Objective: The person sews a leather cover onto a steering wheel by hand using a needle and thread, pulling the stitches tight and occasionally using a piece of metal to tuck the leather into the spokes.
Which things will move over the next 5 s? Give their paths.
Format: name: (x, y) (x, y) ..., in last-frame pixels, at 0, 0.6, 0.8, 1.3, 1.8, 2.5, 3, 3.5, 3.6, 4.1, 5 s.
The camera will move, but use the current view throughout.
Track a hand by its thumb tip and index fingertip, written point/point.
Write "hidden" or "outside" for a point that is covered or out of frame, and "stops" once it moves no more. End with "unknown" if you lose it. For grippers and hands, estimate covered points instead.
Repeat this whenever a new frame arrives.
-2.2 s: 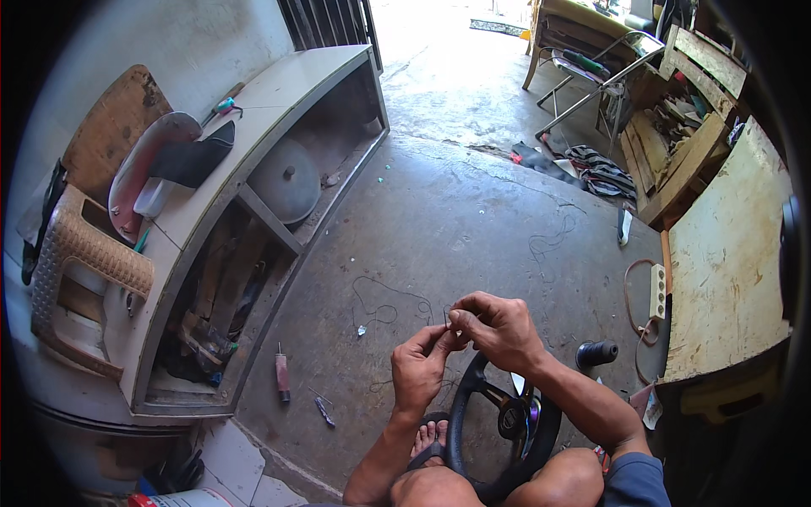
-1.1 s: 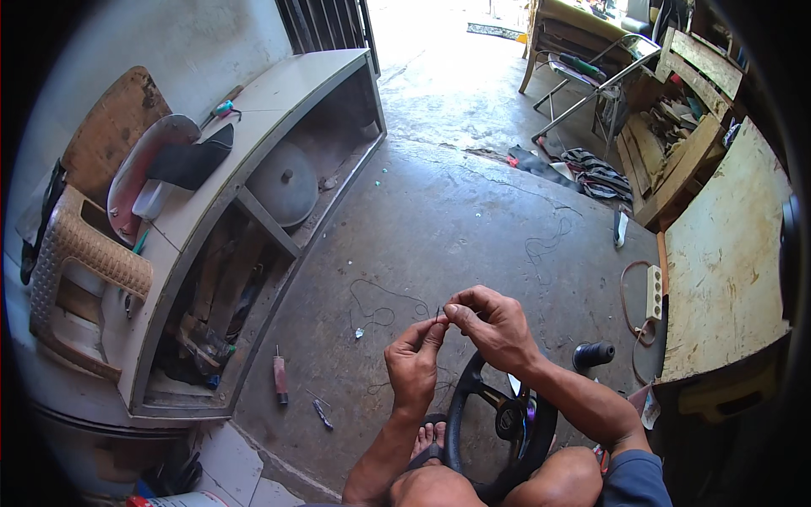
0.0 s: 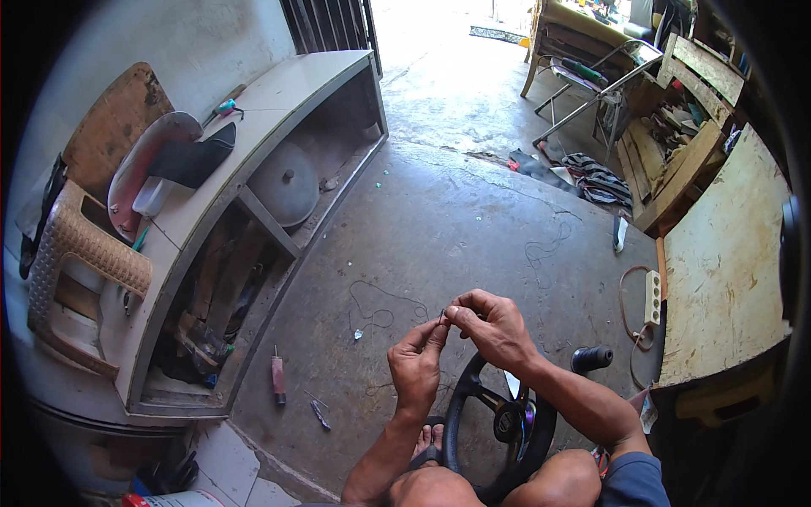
sewing needle: (441, 317) (441, 315) (442, 315) (442, 315) (442, 316) (444, 317) (447, 324) (450, 331) (448, 331) (448, 333) (448, 339)
left hand: (443, 326)/(444, 318) (443, 326)/(444, 318) (443, 326)/(444, 318) (444, 327)/(444, 317) (445, 326)/(445, 316) (446, 327)/(444, 319) (453, 335)/(450, 325) (449, 345)/(449, 337) (448, 346)/(448, 337) (441, 348)/(434, 334) (424, 341)/(431, 329)
right hand: (452, 309)/(451, 312) (453, 309)/(451, 311) (453, 309)/(451, 311) (453, 309)/(450, 311) (451, 310)/(451, 310) (452, 314)/(450, 308) (459, 310)/(456, 306) (500, 270)/(491, 271) (465, 304)/(459, 284) (469, 308)/(470, 306) (440, 343)/(431, 310)

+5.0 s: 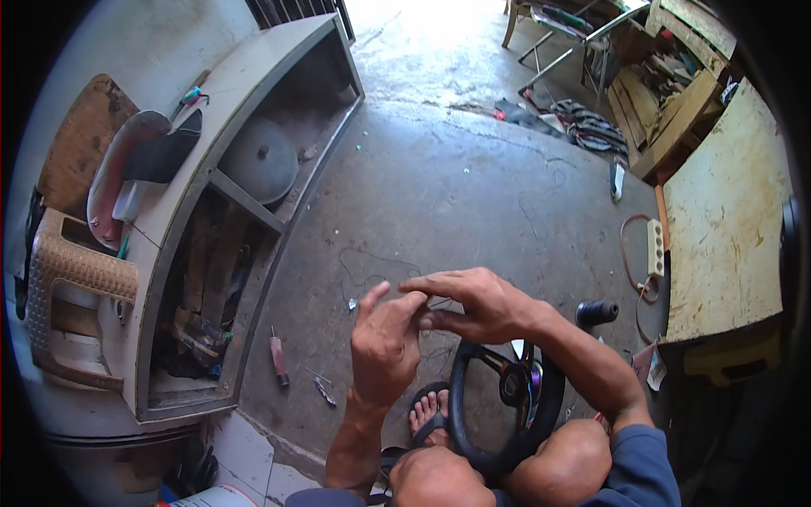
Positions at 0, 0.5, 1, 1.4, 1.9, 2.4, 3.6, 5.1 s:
long black thread: (374, 262) (391, 262) (409, 267) (409, 268) (437, 298) (421, 277) (410, 280) (406, 280)
left hand: (413, 309)/(418, 295) (476, 311)/(466, 272) (354, 328)/(358, 325) (335, 250)/(341, 246) (388, 270)/(398, 251) (406, 337)/(409, 329) (458, 350)/(458, 350) (457, 352)/(455, 353)
right hand: (429, 310)/(417, 275) (502, 222)/(479, 213) (723, 144)/(717, 132) (645, 188)/(637, 181) (424, 261)/(415, 230) (506, 298)/(510, 270) (503, 289)/(500, 276) (499, 292)/(493, 283)

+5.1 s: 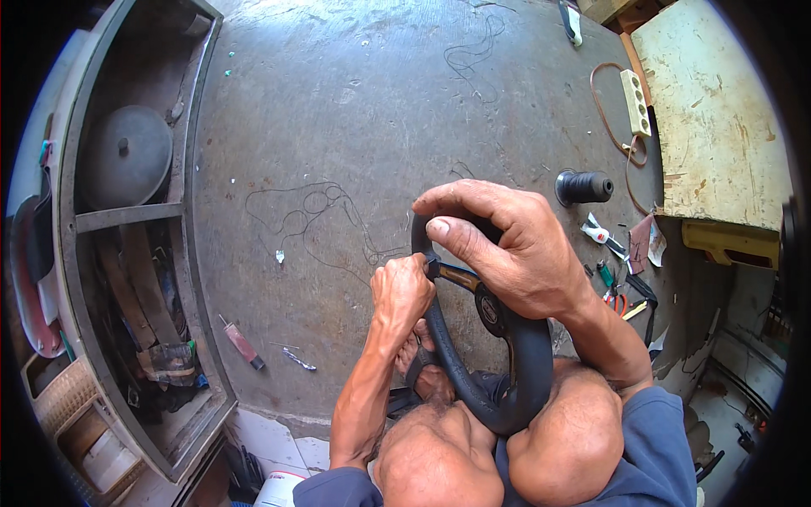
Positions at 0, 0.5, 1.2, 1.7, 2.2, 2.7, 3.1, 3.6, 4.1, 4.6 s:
sewing needle: hidden hidden hidden (426, 265) (428, 263) (439, 255) (432, 259) (437, 253) hidden hidden
left hand: (420, 271)/(419, 271) (416, 269)/(417, 267) (424, 266)/(423, 266) (411, 272)/(412, 274) (407, 273)/(415, 268) (425, 268)/(421, 270) (411, 269)/(405, 268) (419, 262)/(414, 263) (412, 269)/(404, 252) (400, 272)/(393, 257)
right hand: (440, 227)/(429, 205) (437, 228)/(427, 205) (436, 233)/(428, 209) (431, 234)/(421, 219) (434, 231)/(423, 217) (432, 233)/(424, 220) (474, 220)/(468, 202) (451, 260)/(444, 247) (565, 237)/(557, 227) (481, 242)/(479, 238)

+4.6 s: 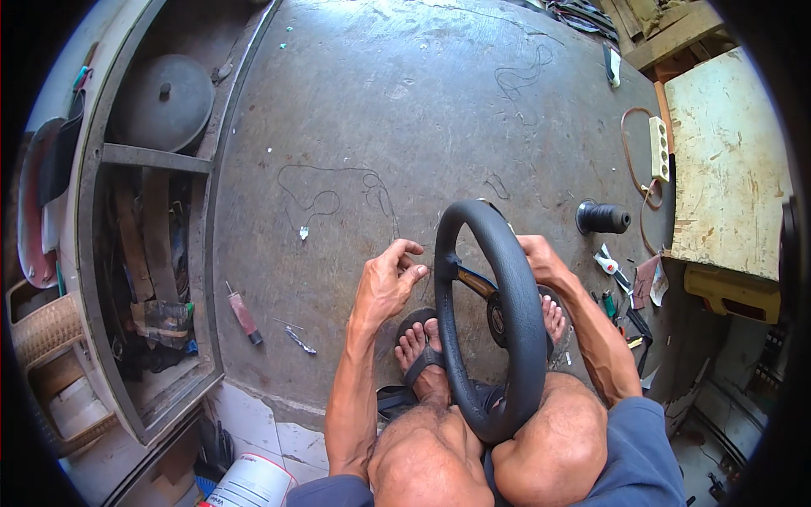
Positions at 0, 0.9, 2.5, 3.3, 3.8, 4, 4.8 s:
left hand: (422, 268)/(416, 253) (414, 265)/(411, 249) (448, 261)/(450, 257) (449, 262)/(450, 256) (450, 250)/(451, 248) (446, 250)/(447, 247) (436, 253)/(436, 248)
right hand: (501, 253)/(498, 250) (478, 264)/(473, 255) (547, 253)/(545, 250) (467, 259)/(466, 242) (466, 267)/(461, 258) (463, 267)/(460, 258) (499, 227)/(494, 228)

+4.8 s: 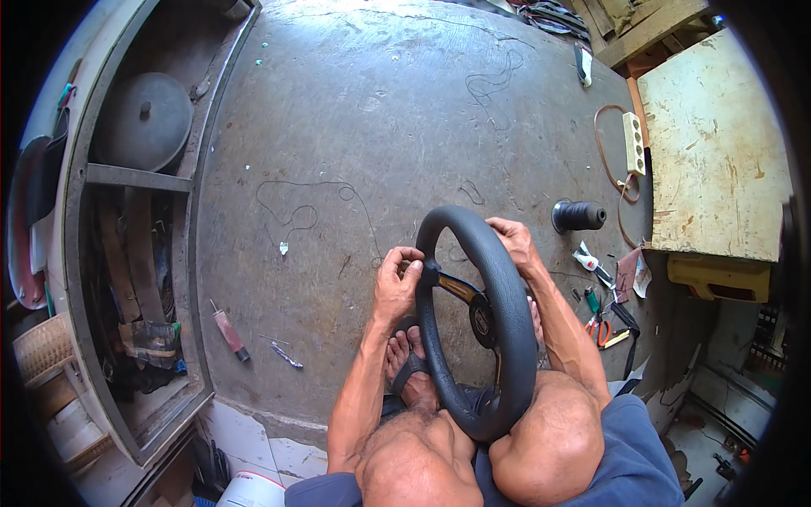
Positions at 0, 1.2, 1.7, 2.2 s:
left hand: (419, 261)/(420, 256) (436, 272)/(438, 260) (432, 277)/(441, 267) (419, 281)/(400, 242)
right hand: (481, 232)/(476, 234) (500, 204)/(496, 212) (500, 205)/(496, 212) (537, 229)/(539, 212)

